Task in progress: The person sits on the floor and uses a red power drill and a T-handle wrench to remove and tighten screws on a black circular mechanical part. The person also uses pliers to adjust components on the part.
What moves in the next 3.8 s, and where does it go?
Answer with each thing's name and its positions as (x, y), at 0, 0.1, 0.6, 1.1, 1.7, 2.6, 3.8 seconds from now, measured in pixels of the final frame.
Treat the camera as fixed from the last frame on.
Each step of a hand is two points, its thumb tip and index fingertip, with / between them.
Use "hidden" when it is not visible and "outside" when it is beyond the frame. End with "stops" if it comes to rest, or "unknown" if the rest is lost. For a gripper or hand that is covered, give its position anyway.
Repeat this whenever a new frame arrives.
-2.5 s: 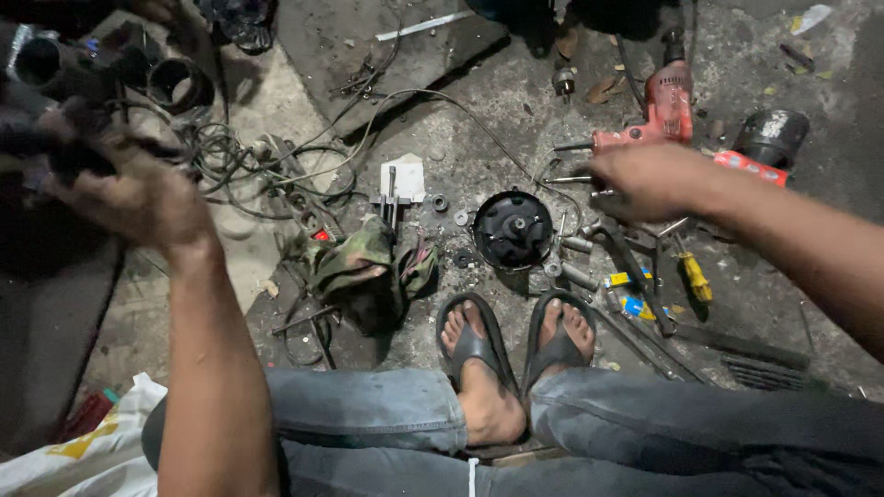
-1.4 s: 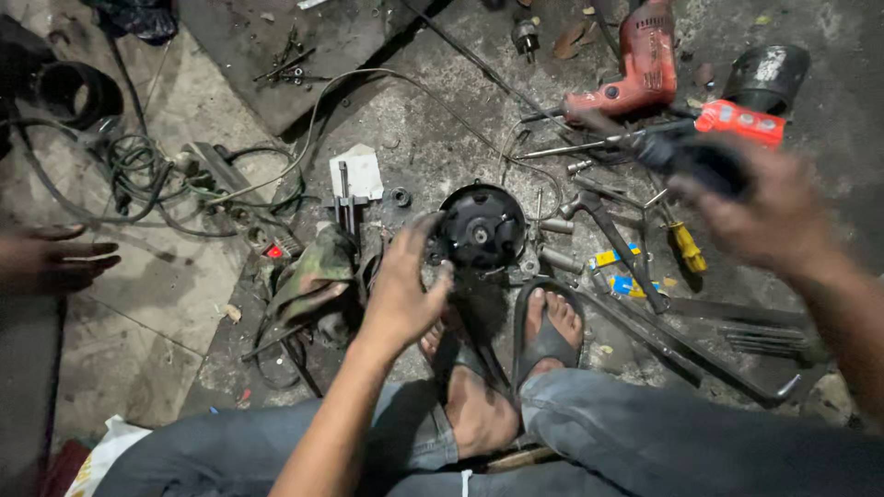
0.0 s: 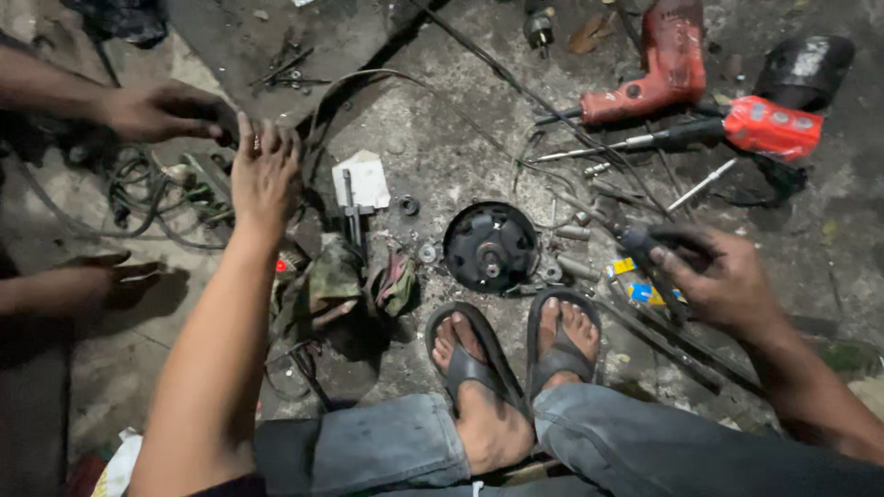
dark-handled soldering iron: (638, 237) (633, 244) (630, 246) (622, 243) (614, 256) (617, 253) (612, 244)
small spool of solder wire: (229, 127) (235, 136) (346, 247) (394, 277) (413, 313) (435, 247) (454, 245)
left hand: (290, 159)/(293, 123) (283, 152)/(290, 115) (358, 275)/(345, 235) (401, 308)/(400, 278) (438, 326)/(420, 320) (464, 241)/(445, 246) (478, 244)/(462, 244)
right hand: (659, 258)/(656, 232) (657, 264)/(654, 239) (651, 264)/(646, 241) (643, 265)/(638, 243) (635, 277)/(634, 248) (643, 279)/(650, 246) (636, 268)/(637, 236)

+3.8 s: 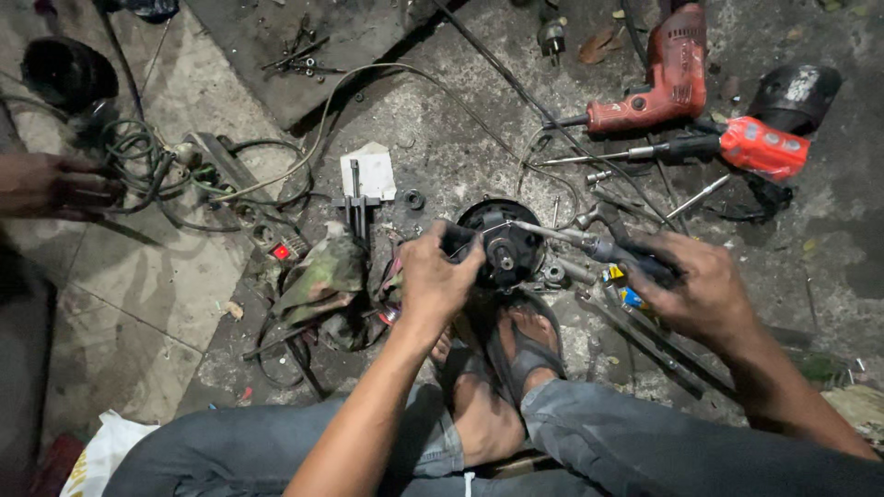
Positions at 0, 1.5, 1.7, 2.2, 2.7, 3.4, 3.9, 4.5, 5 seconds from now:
dark-handled soldering iron: (608, 248) (613, 241) (613, 240) (607, 249) (609, 255) (613, 267) (607, 269) (599, 273) (629, 253)
small spool of solder wire: (456, 242) (411, 207) (414, 200) stops
left hand: (480, 241)/(464, 241) (436, 234)/(413, 206) (455, 269)/(412, 222) (513, 286)/(462, 223) (508, 285)/(458, 224) (515, 285)/(457, 228) (519, 282)/(458, 231) (520, 283)/(453, 238) (518, 286)/(457, 226)
right hand: (630, 274)/(633, 242) (636, 262)/(644, 229) (637, 264)/(644, 233) (636, 269)/(635, 246) (632, 280)/(640, 249) (622, 293)/(638, 267) (616, 296)/(631, 273) (609, 305)/(622, 277) (644, 278)/(659, 251)

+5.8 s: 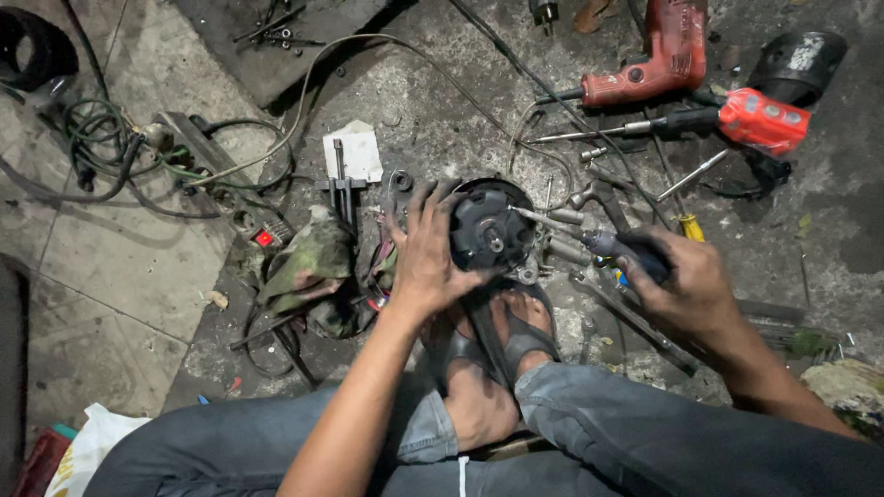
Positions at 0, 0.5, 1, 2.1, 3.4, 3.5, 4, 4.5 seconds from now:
dark-handled soldering iron: (606, 243) (610, 243) (609, 245) (629, 204) (617, 204) (616, 198) (593, 210) (596, 219)
left hand: (503, 279)/(460, 193) (500, 271)/(460, 192) (496, 276)/(462, 194) (488, 273)/(469, 180) (468, 276)/(467, 184) (466, 274)/(467, 183) (479, 276)/(466, 181) (468, 276)/(465, 182)
right hand: (626, 267)/(631, 236) (629, 265)/(638, 232) (632, 266)/(631, 243) (661, 214)/(645, 191) (642, 214)/(629, 190) (641, 206)/(629, 184) (614, 217)/(603, 194) (621, 232)/(612, 210)

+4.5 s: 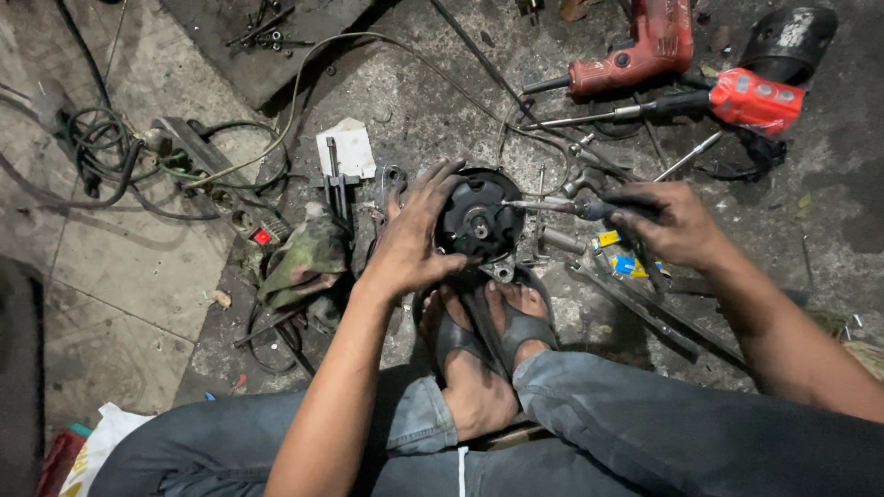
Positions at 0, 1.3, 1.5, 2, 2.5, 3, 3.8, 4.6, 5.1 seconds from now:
dark-handled soldering iron: (593, 208) (585, 219) (586, 214) (609, 189) (651, 171) (626, 182) (619, 211) (614, 217) (616, 206)
right hand: (618, 220)/(609, 198) (603, 233)/(596, 210) (607, 229)/(602, 205) (633, 201)/(627, 174) (666, 188)/(674, 167) (652, 192)/(655, 169) (644, 230)/(640, 201) (643, 229)/(630, 210) (644, 216)/(634, 193)

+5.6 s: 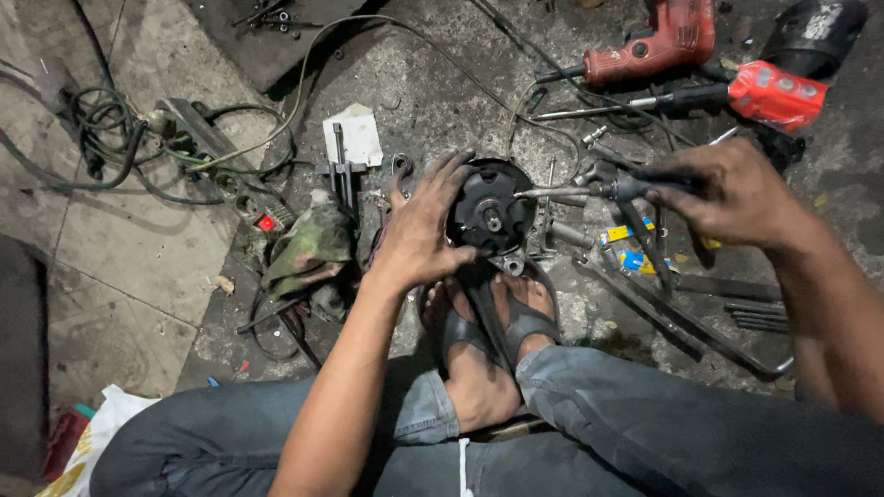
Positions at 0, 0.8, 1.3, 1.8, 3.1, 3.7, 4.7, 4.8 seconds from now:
dark-handled soldering iron: (628, 188) (621, 175) (623, 181) (601, 166) (595, 162) (612, 164) (603, 169) (597, 175)
right hand: (659, 199)/(645, 175) (659, 191)/(645, 155) (657, 191)/(640, 165) (627, 170)/(606, 146) (606, 164)/(588, 144) (626, 168)/(607, 147) (615, 171)/(603, 161) (611, 177)/(597, 165)

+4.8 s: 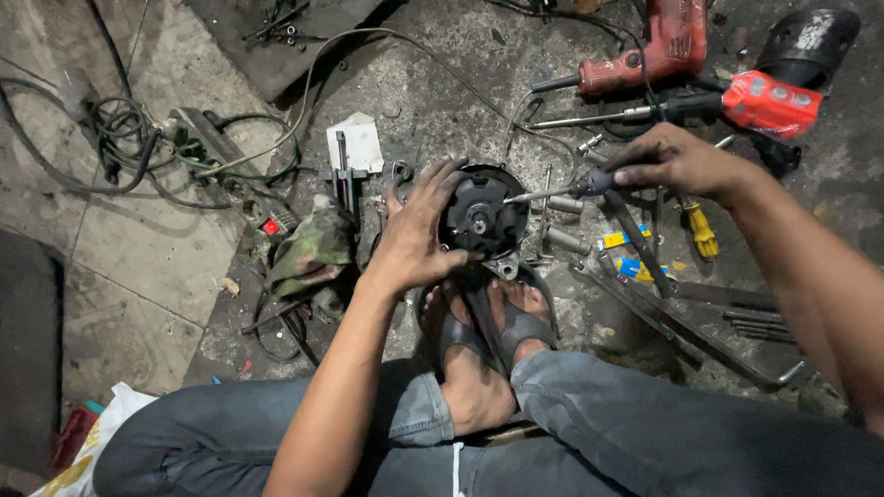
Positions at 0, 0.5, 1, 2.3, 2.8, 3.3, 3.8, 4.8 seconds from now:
dark-handled soldering iron: (595, 182) (610, 165) (615, 162) (608, 185) (632, 217) (630, 228) (618, 236) (614, 228)
right hand: (609, 184)/(595, 173) (640, 170)/(623, 144) (653, 169)/(634, 139) (650, 211)/(633, 158) (657, 248)/(661, 206) (655, 258)/(660, 223) (636, 258)/(647, 230) (633, 250)/(644, 225)

